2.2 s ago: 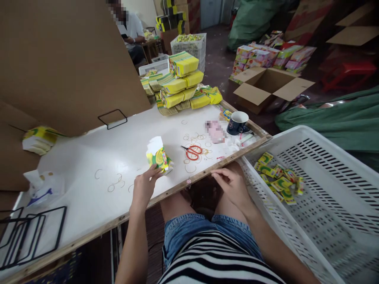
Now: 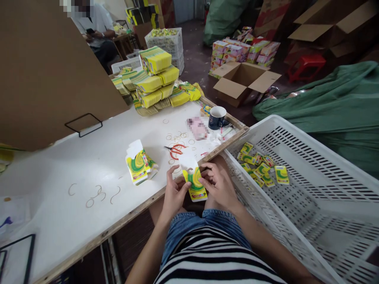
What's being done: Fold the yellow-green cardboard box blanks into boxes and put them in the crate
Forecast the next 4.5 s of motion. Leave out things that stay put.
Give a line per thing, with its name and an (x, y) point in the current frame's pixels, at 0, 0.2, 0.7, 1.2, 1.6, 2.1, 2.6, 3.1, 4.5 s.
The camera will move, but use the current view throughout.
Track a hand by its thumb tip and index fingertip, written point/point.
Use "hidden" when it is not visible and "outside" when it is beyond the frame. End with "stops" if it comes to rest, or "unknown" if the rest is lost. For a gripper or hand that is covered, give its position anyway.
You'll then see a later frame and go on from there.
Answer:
yellow-green cardboard box: (195, 183) (197, 189) (199, 191) (199, 187) (197, 186) (205, 189) hidden hidden hidden
yellow-green cardboard box: (137, 163) (137, 163) (137, 163) (137, 163) (137, 163) (137, 163) (135, 164) (195, 173) (195, 180)
left hand: (192, 182)/(180, 167) (193, 188)/(188, 171) (197, 189)/(193, 172) (197, 187)/(195, 171) (196, 185)/(192, 170) (197, 186)/(194, 169) (143, 180)/(144, 174) (189, 193)/(189, 179) (193, 182)/(182, 163)
right hand: (199, 179)/(199, 166) (200, 180)/(195, 172) (205, 170)/(200, 164) (201, 180)/(199, 171) (200, 179)/(198, 169) (214, 174)/(211, 169) (214, 166)/(212, 163) (198, 174)/(197, 171) (199, 178)/(199, 163)

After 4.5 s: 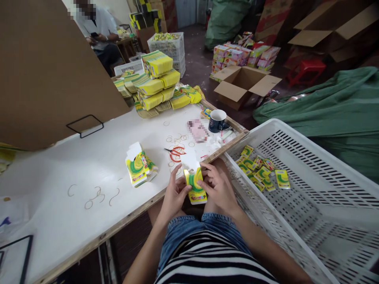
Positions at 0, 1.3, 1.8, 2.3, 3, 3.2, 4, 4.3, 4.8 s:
yellow-green cardboard box: (195, 184) (197, 189) (200, 192) (297, 202) stops
yellow-green cardboard box: (137, 164) (137, 164) (137, 164) (136, 165) (187, 194) (188, 194) (193, 190) (199, 201) (197, 192)
left hand: (192, 186)/(182, 166) (197, 189)/(192, 172) (197, 190)/(197, 176) (142, 182)/(145, 177) (179, 192)/(190, 184) (181, 195)/(189, 189) (190, 192)/(181, 171) (194, 201)/(191, 185) (194, 192)/(192, 178)
right hand: (198, 181)/(199, 166) (197, 181)/(196, 171) (205, 178)/(204, 177) (210, 173)/(208, 172) (193, 187)/(195, 184) (194, 186)/(196, 184) (198, 187)/(195, 170) (201, 184)/(199, 188) (202, 178)/(197, 175)

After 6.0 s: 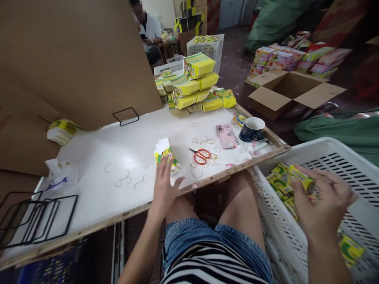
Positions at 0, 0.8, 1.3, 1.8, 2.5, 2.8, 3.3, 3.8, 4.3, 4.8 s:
yellow-green cardboard box: (163, 155) (217, 193) (218, 193) (223, 192) (224, 196) (225, 197) (223, 197) (227, 199) (270, 212) (337, 232)
yellow-green cardboard box: hidden (170, 156) (170, 156) (170, 156) (170, 156) (170, 156) (170, 156) (170, 156) (167, 155) (213, 175)
left hand: (184, 177)/(179, 162) (205, 189)/(209, 179) (213, 189)/(217, 183) (218, 192)/(208, 170) (221, 197)/(219, 180) (224, 198)/(222, 179) (224, 197)/(221, 178) (224, 195)/(223, 178) (169, 171)/(172, 168) (211, 198)/(219, 199)
right hand: (287, 179)/(289, 170) (222, 188)/(222, 184) (220, 190)/(217, 187) (227, 188)/(227, 173) (233, 186)/(226, 180) (228, 190)/(225, 179) (226, 190)/(225, 179) (240, 186)/(236, 183) (246, 181)/(241, 179) (218, 186)/(215, 186)

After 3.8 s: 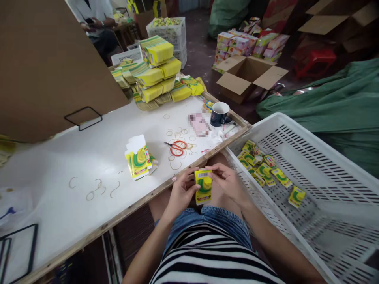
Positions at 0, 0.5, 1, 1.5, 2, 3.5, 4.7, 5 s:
yellow-green cardboard box: (203, 186) (237, 189) (284, 192) stops
yellow-green cardboard box: (138, 158) (136, 157) (187, 167) (187, 181) (191, 179) (201, 189) (200, 186) (247, 154)
left hand: (200, 183)/(197, 168) (143, 172)/(147, 169) (190, 189)/(197, 187) (182, 183)/(192, 178) (189, 175)/(189, 171) (198, 187)/(195, 172) (199, 186)/(194, 170) (162, 174)/(152, 159)
right hand: (213, 172)/(209, 169) (217, 166)/(213, 165) (195, 176)/(193, 176) (197, 181)/(196, 180) (197, 181)/(197, 185) (205, 175)/(201, 169) (203, 176)/(199, 170) (237, 158)/(241, 148)

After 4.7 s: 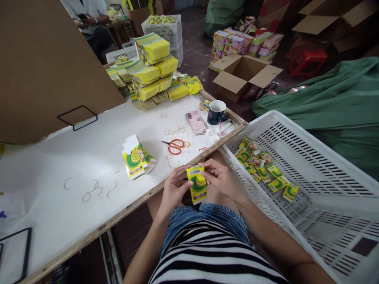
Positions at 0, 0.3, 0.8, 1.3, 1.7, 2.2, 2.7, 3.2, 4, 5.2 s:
yellow-green cardboard box: (197, 184) (244, 150) hidden hidden hidden hidden hidden hidden hidden hidden
yellow-green cardboard box: (134, 158) (131, 155) (185, 167) (186, 184) (185, 180) (193, 191) (193, 185) (195, 185) (252, 143) hidden
yellow-green cardboard box: hidden hidden (134, 159) (134, 159) (134, 159) (134, 159) (134, 159) (134, 159) (131, 159) (184, 178)
left hand: (197, 184)/(191, 168) (159, 173)/(149, 159) (179, 194)/(185, 185) (181, 190)/(191, 179) (183, 179)/(185, 172) (189, 189)/(185, 174) (190, 186)/(189, 172) (193, 185)/(190, 169) (148, 172)/(145, 165) (182, 177)/(184, 172)
right hand: (200, 174)/(196, 168) (233, 155)/(236, 145) (191, 171)/(189, 176) (192, 179)/(191, 177) (190, 181)/(186, 181) (197, 177)/(193, 172) (202, 168)/(196, 162) (197, 179)/(193, 166) (222, 157)/(223, 155) (190, 178)/(192, 181)

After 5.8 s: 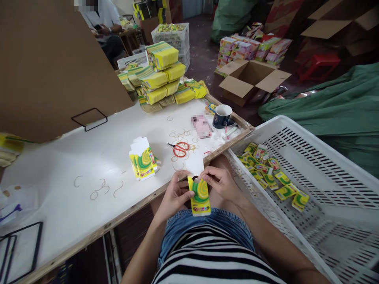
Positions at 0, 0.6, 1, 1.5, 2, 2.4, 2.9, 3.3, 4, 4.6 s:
yellow-green cardboard box: (199, 194) (201, 188) (199, 186) (271, 148) hidden hidden hidden hidden hidden hidden
yellow-green cardboard box: (143, 159) (143, 159) (143, 159) (141, 160) (190, 171) (189, 184) (190, 182) (193, 183) (192, 181) (200, 196)
left hand: (195, 193)/(189, 172) (199, 189)/(197, 171) (198, 187)/(194, 170) (155, 174)/(151, 165) (186, 189)/(184, 175) (187, 184)/(193, 176) (190, 180)/(189, 170) (190, 180)/(195, 175) (191, 180)/(192, 178) (197, 193)/(192, 174)
right hand: (201, 178)/(199, 181) (203, 181)/(200, 172) (203, 178)/(198, 169) (228, 161)/(230, 155) (198, 172)/(197, 171) (193, 184)/(192, 181) (196, 181)/(197, 166) (189, 185)/(188, 186) (197, 178)/(197, 181) (203, 179)/(201, 181)

